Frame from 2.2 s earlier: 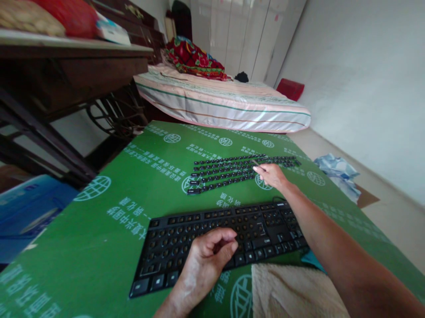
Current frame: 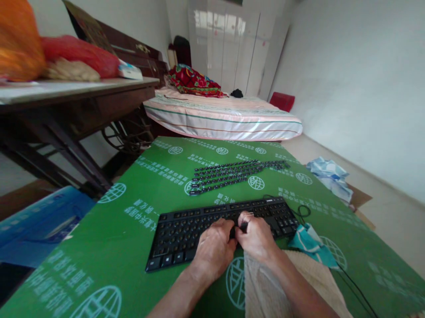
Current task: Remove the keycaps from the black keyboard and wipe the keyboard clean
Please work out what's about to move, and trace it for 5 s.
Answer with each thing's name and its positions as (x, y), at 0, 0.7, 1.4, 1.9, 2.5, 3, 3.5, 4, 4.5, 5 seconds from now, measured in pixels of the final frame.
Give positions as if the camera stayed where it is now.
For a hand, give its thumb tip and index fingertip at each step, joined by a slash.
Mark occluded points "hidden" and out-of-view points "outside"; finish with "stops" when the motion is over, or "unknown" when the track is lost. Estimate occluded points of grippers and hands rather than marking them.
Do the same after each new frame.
wire keycap puller with black handle: (244, 226) (253, 226) (257, 226) (266, 224) (245, 235) (252, 213) (259, 179) (257, 177) stops
small black keycap: (233, 232) (239, 229) (237, 225) (234, 219) (231, 221) (241, 210) (254, 181) (251, 179) stops
left hand: (231, 239)/(236, 234) (240, 233)/(244, 238) (238, 229)/(242, 233) (234, 221)/(236, 226) (233, 222)/(236, 223) (232, 221)/(232, 214) (233, 225)/(236, 223) (234, 226)/(237, 226) stops
right hand: (240, 228)/(239, 228) (246, 229)/(248, 230) (244, 221)/(251, 230) (251, 214)/(250, 223) (236, 227)/(228, 221) (243, 212)/(239, 210) (253, 184)/(252, 182) (252, 181)/(250, 179) stops

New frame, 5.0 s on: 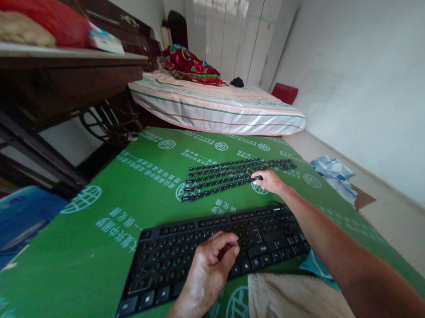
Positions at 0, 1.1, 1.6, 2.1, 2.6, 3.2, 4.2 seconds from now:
wire keycap puller with black handle: (260, 178) (285, 226) (277, 243) (272, 244) (273, 243) (269, 240) (273, 243)
left hand: (237, 248)/(241, 247) (239, 246)/(243, 243) (240, 245)/(244, 243) (240, 245)/(244, 242) (240, 247)/(245, 244) (252, 259)/(253, 251) (258, 251)/(259, 257)
right hand: (254, 183)/(251, 178) (268, 222)/(271, 234) (256, 248)/(261, 259) (252, 255)/(258, 261) (255, 247)/(260, 251) (254, 235)/(259, 247) (262, 245)/(259, 249)

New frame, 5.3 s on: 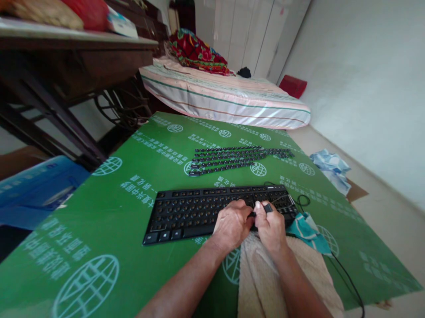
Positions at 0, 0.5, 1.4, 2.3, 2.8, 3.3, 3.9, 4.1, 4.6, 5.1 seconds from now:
wire keycap puller with black handle: (268, 208) (268, 212) (280, 202) (266, 183) (267, 161) (266, 159) (266, 160) (266, 159) (270, 165) (262, 203)
long black keycap: (252, 214) (249, 211) (248, 204) (256, 185) (261, 162) stops
left hand: (251, 219)/(251, 220) (248, 215)/(252, 218) (247, 208)/(250, 203) (245, 208)/(246, 196) (244, 209)/(249, 203) (245, 211)/(249, 204) (243, 208)/(249, 204) (241, 206)/(247, 202) (236, 202)/(239, 195) (243, 213)/(245, 199)
right hand: (259, 205)/(256, 216) (259, 208)/(255, 216) (273, 198)/(262, 189) (261, 189)/(258, 189) (263, 168)/(262, 165) (261, 166)/(260, 164) (261, 166)/(260, 163) (261, 166)/(260, 163) (264, 170)/(264, 169) (257, 217)/(257, 213)

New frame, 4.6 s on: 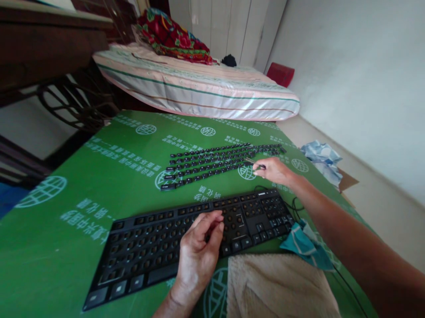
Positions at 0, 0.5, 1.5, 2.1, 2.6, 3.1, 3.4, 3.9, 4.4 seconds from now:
wire keycap puller with black handle: (261, 167) (253, 218) (250, 217) (308, 220) (301, 247) (300, 282) (306, 292) (292, 277) (291, 267)
left hand: (220, 225)/(223, 215) (230, 235)/(232, 218) (225, 233)/(232, 220) (231, 232)/(233, 221) (237, 251)/(240, 224) (243, 254)/(238, 206) (245, 257)/(236, 201) (244, 256)/(234, 203) unknown
right hand: (255, 174)/(254, 173) (249, 237)/(248, 231) (249, 229)/(250, 230) (321, 204)/(289, 209) (303, 232)/(290, 241) (283, 280)/(280, 276) (286, 286)/(290, 298) (275, 274)/(275, 282) (274, 265)/(276, 274)

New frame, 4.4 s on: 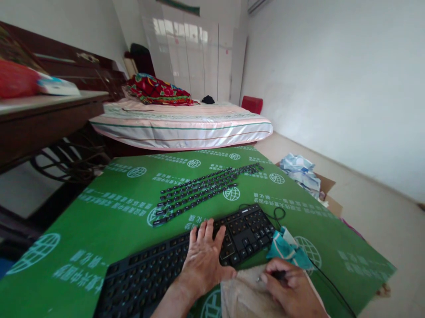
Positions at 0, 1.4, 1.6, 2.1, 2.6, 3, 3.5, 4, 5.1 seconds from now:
wire keycap puller with black handle: (277, 276) (270, 244) (267, 244) (268, 245) (271, 245) (271, 245) (269, 246) (269, 247) (264, 239)
right hand: (262, 277)/(266, 286) (256, 242)/(262, 252) (253, 241)/(258, 249) (255, 241)/(260, 250) (258, 243)/(263, 253) (256, 243)/(262, 251) (256, 243)/(261, 251) (254, 244)/(260, 253) (251, 239)/(256, 246)

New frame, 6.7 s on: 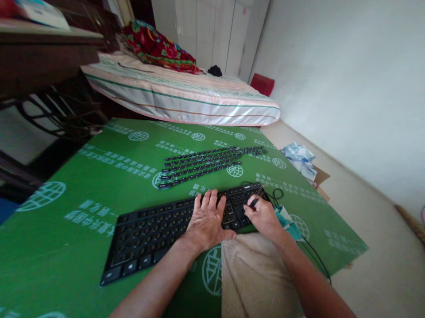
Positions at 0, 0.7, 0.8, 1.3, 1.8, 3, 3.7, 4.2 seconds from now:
wire keycap puller with black handle: (254, 203) (259, 200) (259, 200) (261, 201) (264, 204) (262, 208) stops
right hand: (246, 206)/(248, 209) (246, 203)/(253, 206) (246, 203)/(254, 207) (250, 204)/(253, 209) (252, 201)/(256, 210) (254, 212)/(255, 217) (251, 210)/(252, 215) (250, 212)/(250, 214)

